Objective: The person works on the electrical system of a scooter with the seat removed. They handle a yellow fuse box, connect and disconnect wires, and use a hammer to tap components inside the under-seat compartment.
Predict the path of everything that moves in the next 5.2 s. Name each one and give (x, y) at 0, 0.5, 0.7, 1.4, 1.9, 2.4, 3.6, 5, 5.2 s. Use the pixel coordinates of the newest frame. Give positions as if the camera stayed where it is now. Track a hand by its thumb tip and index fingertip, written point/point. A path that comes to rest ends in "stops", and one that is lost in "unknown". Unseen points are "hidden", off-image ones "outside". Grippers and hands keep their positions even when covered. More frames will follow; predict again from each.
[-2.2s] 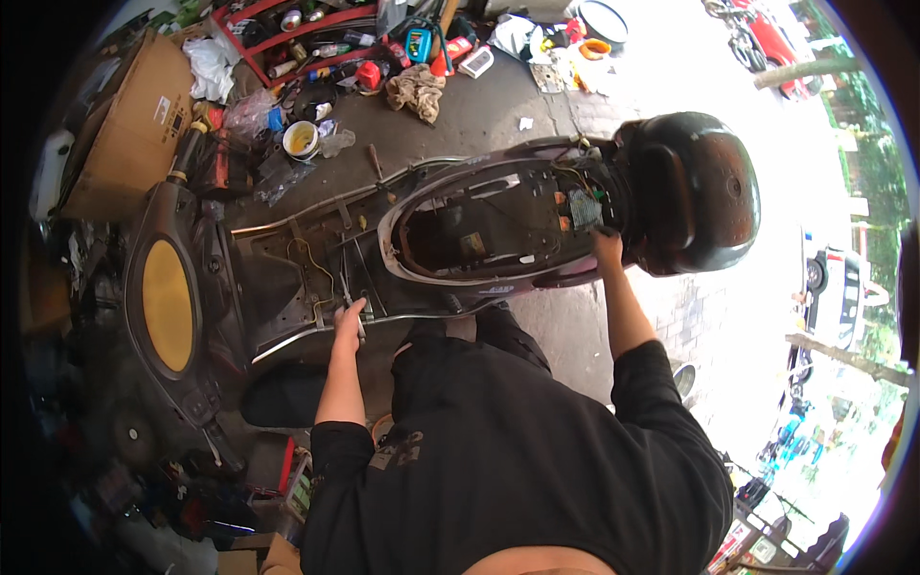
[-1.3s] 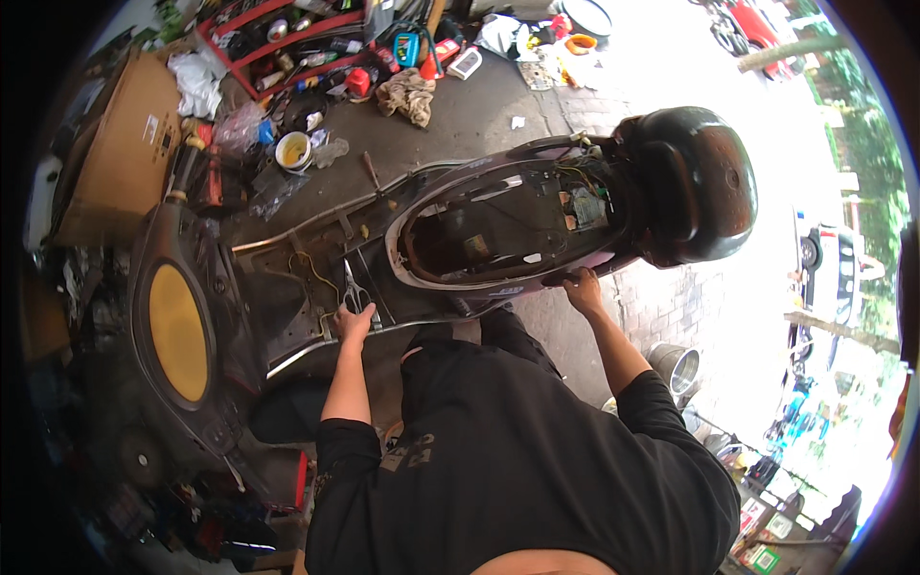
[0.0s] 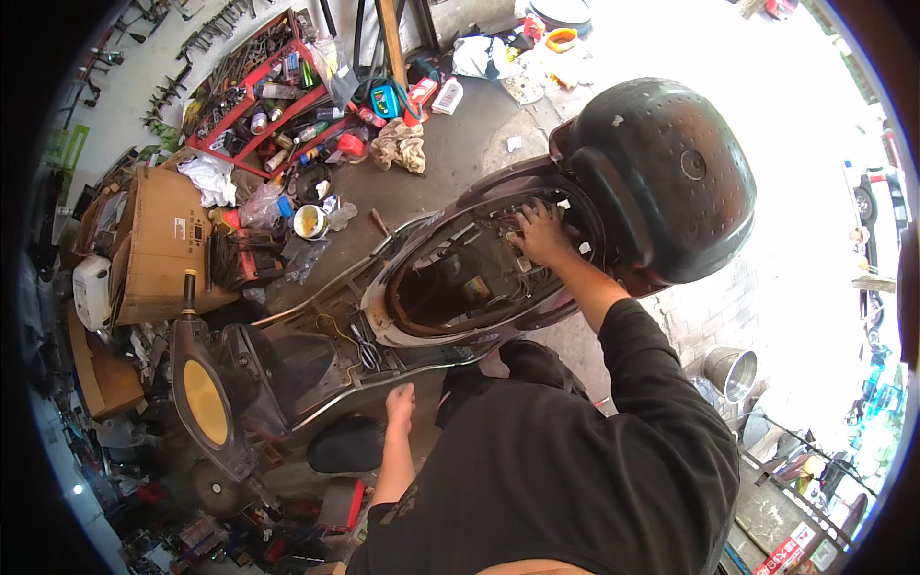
wire harness with white connector: (512, 234) (512, 234) (512, 234) (512, 234) (510, 283) (513, 276) (534, 263) (497, 249) (507, 256)
left hand: (410, 385)/(412, 388) (413, 398)/(415, 399) (422, 419)/(424, 420) (402, 391)/(403, 391) (406, 372)/(408, 375) (408, 380)/(410, 383) (525, 278)/(510, 261) (475, 252)/(481, 258) (485, 276)/(486, 284)
right hand: (512, 239)/(519, 212) (535, 219)/(539, 201) (539, 215)/(558, 201) (536, 198)/(563, 190) (545, 282)/(537, 272) (537, 289)/(544, 277) (532, 240)/(525, 245) (552, 233)/(543, 236) (545, 231)/(533, 235)

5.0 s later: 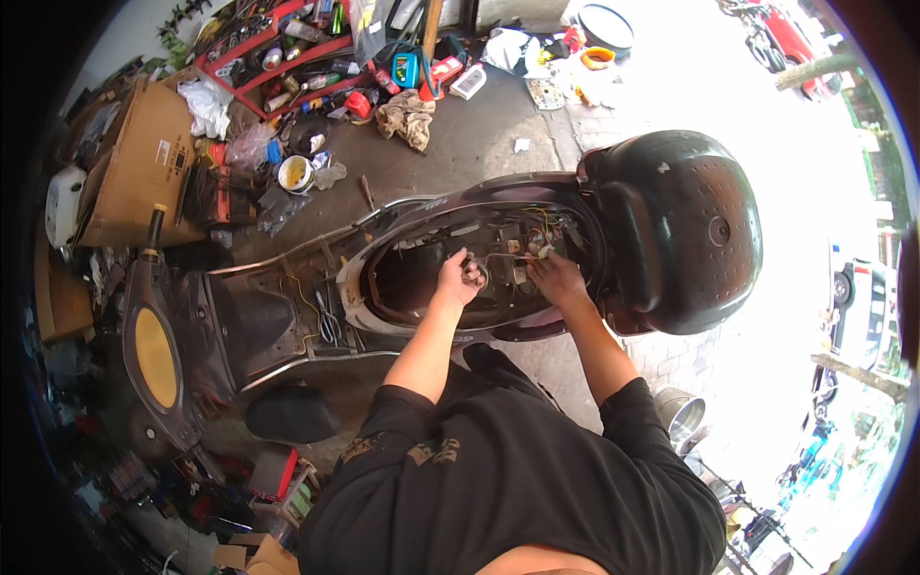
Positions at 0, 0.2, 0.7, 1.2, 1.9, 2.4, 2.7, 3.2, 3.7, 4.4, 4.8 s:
wire harness with white connector: (503, 257) (504, 264) (508, 254) (507, 248) (515, 266) (480, 219) (534, 222) (531, 218) (542, 231) stops
left hand: (467, 248)/(472, 256) (470, 275)/(470, 283) (502, 269)/(498, 262) (516, 252)/(503, 256) (499, 289)/(493, 278) (453, 224)/(456, 222) (513, 210)/(518, 203) (544, 221)/(543, 214) (567, 272)/(552, 240) (579, 289)/(561, 253) (577, 292)/(561, 256)
right hand: (551, 249)/(542, 250) (546, 245)/(532, 246) (521, 242)/(508, 243) (516, 238)/(507, 241) (541, 237)/(533, 239) (523, 255)/(518, 255) (545, 282)/(539, 281) (545, 313)/(541, 311) (546, 320)/(548, 313) (558, 247)/(575, 230) (548, 253)/(568, 239)

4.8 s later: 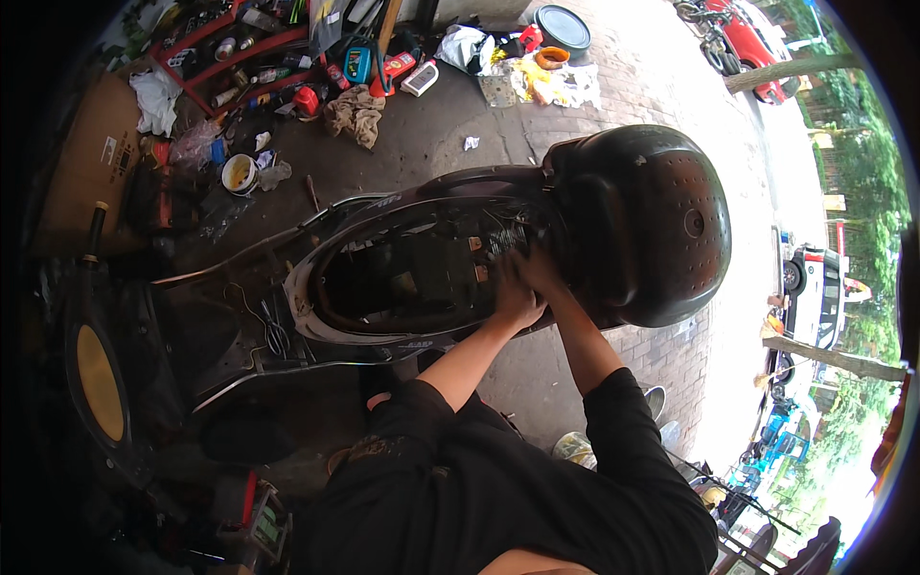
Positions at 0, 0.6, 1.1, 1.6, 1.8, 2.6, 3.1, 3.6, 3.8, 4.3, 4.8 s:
left hand: (542, 290)/(526, 253) (543, 306)/(542, 279) (520, 329)/(516, 299) (426, 339)/(421, 323) (401, 320)/(397, 306) (342, 343)/(347, 340) (387, 371)/(389, 369) (314, 368)/(316, 361) (294, 349)/(294, 338) (242, 359)/(235, 348) (292, 358)/(293, 362)
right hand: (510, 251)/(530, 237) (501, 280)/(496, 267) (498, 266)/(499, 259) (488, 319)/(503, 289) (486, 329)/(500, 296) (481, 347)/(486, 329) (647, 302)/(654, 294) (661, 249)/(688, 231) (659, 243)/(689, 225) (659, 238)/(693, 225) (674, 245)/(702, 229)

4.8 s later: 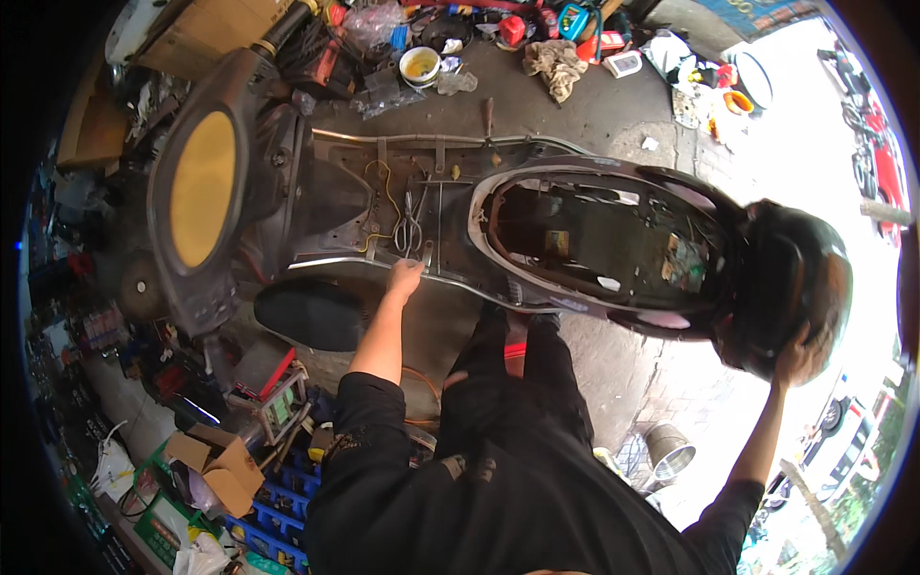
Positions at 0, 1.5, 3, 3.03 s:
silver scissors: (408, 227) (452, 304) (557, 242) (554, 241)
red plastic stool: (515, 352) (515, 352) (503, 379) (502, 377)
left hand: (421, 261)/(418, 266) (460, 293)/(451, 300) (528, 262)/(528, 246) (529, 261)/(528, 246)
right hand: (807, 324)/(828, 322) (806, 328)/(826, 326) (490, 386)/(496, 379) (487, 383)/(493, 374)

